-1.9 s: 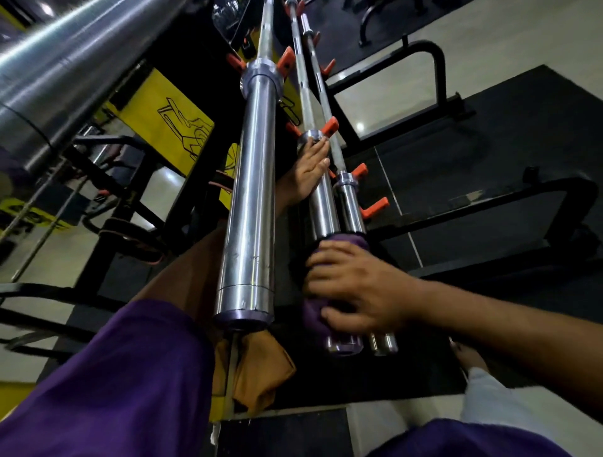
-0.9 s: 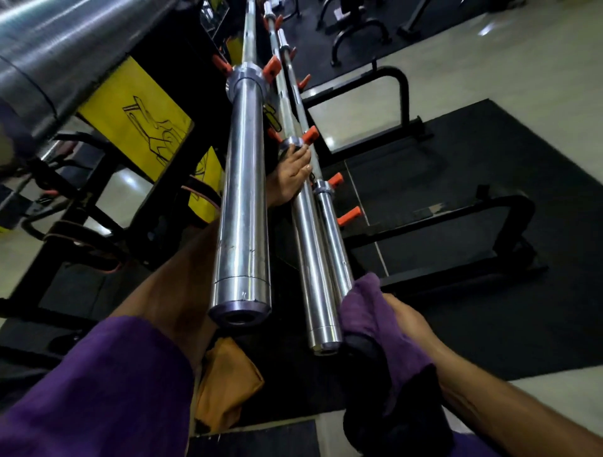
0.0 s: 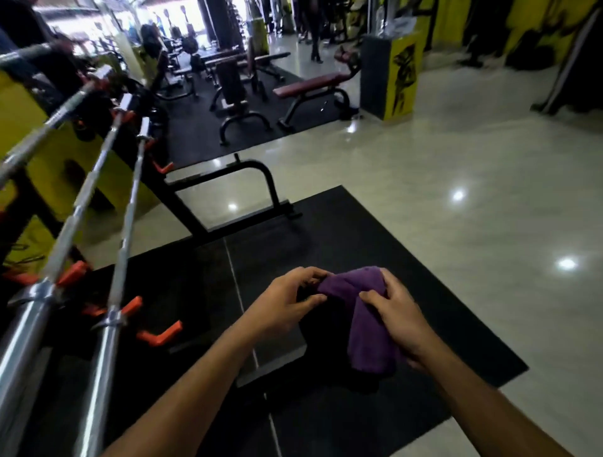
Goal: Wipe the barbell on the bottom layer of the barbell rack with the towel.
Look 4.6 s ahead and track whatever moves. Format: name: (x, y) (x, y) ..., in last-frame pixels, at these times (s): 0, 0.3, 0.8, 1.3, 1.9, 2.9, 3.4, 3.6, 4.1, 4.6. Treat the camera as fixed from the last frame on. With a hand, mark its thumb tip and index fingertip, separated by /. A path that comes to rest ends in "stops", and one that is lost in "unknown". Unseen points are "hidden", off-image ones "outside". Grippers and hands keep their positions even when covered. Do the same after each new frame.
purple and black towel: (353, 320) (394, 247) (387, 176) (395, 136) (359, 117) (255, 96) (210, 97) (197, 101) (186, 104) (168, 108)
left hand: (326, 298)/(334, 279) (369, 223)/(367, 216) (365, 176)/(358, 172) (376, 127)/(379, 121) (345, 113)/(346, 114) (239, 86)/(239, 89) (194, 88)/(192, 89) (183, 90)/(182, 90) (160, 107)/(149, 106) (153, 122)/(141, 114)
right hand: (361, 294)/(356, 276) (409, 225)/(402, 206) (398, 167)/(398, 160) (403, 122)/(406, 113) (350, 105)/(349, 99) (247, 87)/(246, 90) (212, 91)/(210, 96) (199, 97)/(197, 104) (178, 91)/(181, 100) (163, 103)/(164, 102)

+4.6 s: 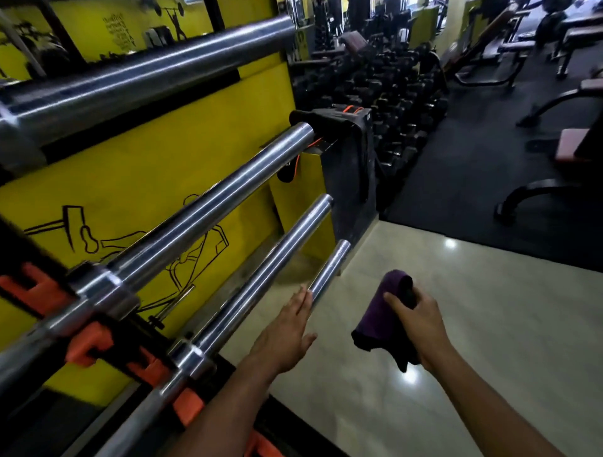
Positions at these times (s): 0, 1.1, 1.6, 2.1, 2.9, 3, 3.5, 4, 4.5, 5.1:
purple and black towel: (386, 320) (333, 265) (330, 260) (334, 264) (319, 280) (315, 279) (313, 292) (307, 303) (293, 317) (291, 325)
left hand: (318, 329)/(307, 286) (304, 325)/(309, 293) (304, 326)/(306, 292) (307, 322)/(308, 292) (273, 381)/(269, 352) (271, 378)/(269, 349) (269, 377)/(267, 349) (273, 378)/(269, 345) (243, 437)/(243, 394) (244, 437)/(244, 393)
right hand: (385, 294)/(390, 285) (329, 273)/(326, 258) (326, 274)/(322, 260) (329, 270)/(326, 255) (303, 290)/(305, 280) (298, 287)/(302, 280) (284, 301)/(291, 299) (283, 310)/(286, 306) (276, 314)/(286, 310) (259, 332)/(273, 331)

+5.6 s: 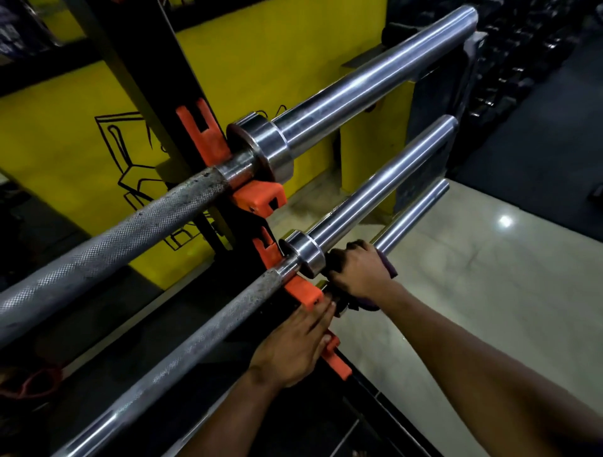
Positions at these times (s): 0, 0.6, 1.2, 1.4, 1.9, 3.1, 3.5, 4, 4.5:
purple and black towel: (358, 277) (412, 357) (474, 417) (456, 399) (511, 326) (404, 227) (419, 210) (414, 219) (394, 235)
left hand: (328, 334)/(330, 300) (348, 334)/(344, 299) (430, 377)/(417, 310) (454, 372)/(505, 315) (432, 217)/(464, 169) (410, 182)/(427, 144) (410, 181)/(428, 143) (409, 180)/(427, 143) (410, 186)/(416, 146)
right hand: (325, 269)/(334, 271) (412, 320)/(399, 315) (518, 391)/(515, 362) (494, 383)/(490, 333) (529, 293)/(509, 286) (441, 203)/(413, 203) (451, 195)/(418, 197) (446, 197)/(415, 198) (436, 220)/(406, 211)

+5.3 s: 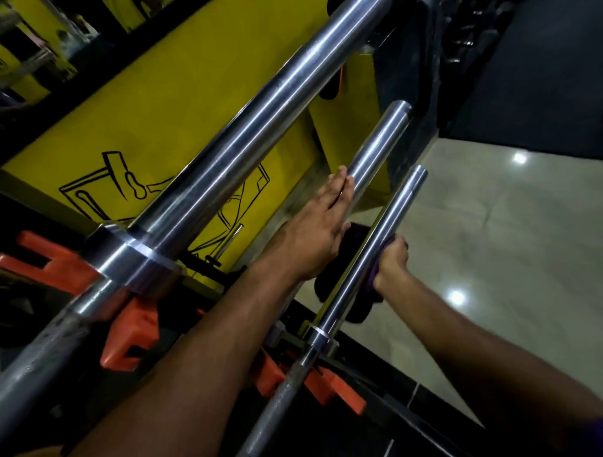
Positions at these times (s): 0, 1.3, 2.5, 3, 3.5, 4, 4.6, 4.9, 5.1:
purple and black towel: (356, 273) (344, 307) (347, 337) (332, 329) (341, 324) (341, 352) (335, 358) (367, 416) (352, 390)
left hand: (346, 220)/(347, 173) (346, 219)/(346, 171) (345, 222)/(346, 176) (308, 428)/(325, 386) (279, 437)/(271, 390) (279, 430)/(271, 393) (280, 429)/(274, 388) (282, 428)/(272, 391) (282, 427)/(271, 394)
right hand: (396, 231)/(370, 230) (371, 277)/(340, 286) (356, 306)/(334, 319) (317, 354)/(308, 323) (304, 367)/(301, 337) (324, 369)/(298, 340) (333, 377)/(310, 348) (343, 393)/(330, 380) (350, 347)/(331, 348)

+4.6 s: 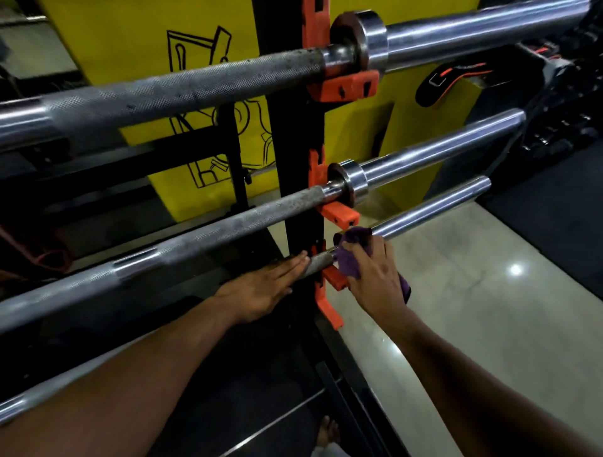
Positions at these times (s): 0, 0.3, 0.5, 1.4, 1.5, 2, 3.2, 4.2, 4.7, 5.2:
purple and black towel: (363, 262) (369, 309) (356, 296) (355, 263) (362, 272) (365, 255) (336, 278) (288, 283) (305, 274) (284, 300)
left hand: (292, 288)/(308, 254) (292, 289)/(308, 254) (292, 289)/(308, 254) (294, 285)/(308, 252) (294, 286)/(307, 253) (294, 283)/(306, 249) (176, 340)/(193, 302) (145, 357)/(169, 316) (170, 346)/(193, 311) (172, 346)/(194, 310)
right hand: (351, 276)/(348, 244) (357, 287)/(354, 272) (375, 263)/(353, 262) (339, 265)/(339, 243) (342, 256)/(342, 250) (348, 262)/(340, 232) (311, 272)/(322, 243) (243, 283)/(258, 276) (287, 270)/(291, 260) (316, 278)/(309, 274)

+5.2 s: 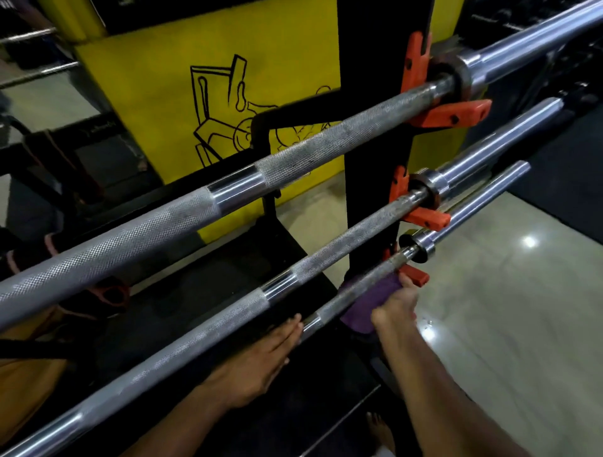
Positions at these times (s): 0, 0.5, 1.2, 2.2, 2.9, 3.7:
purple and black towel: (369, 302) (335, 319) (340, 320) (368, 342) (330, 330) (298, 339)
left hand: (290, 357)/(301, 322) (287, 357)/(301, 323) (288, 356)/(302, 323) (337, 345)/(317, 312) (330, 355)/(318, 348) (136, 436)/(96, 443)
right hand: (398, 277)/(388, 275) (364, 295)/(349, 288) (372, 288)/(360, 286) (340, 310)/(330, 314) (306, 305)/(282, 295) (325, 342)/(277, 328)

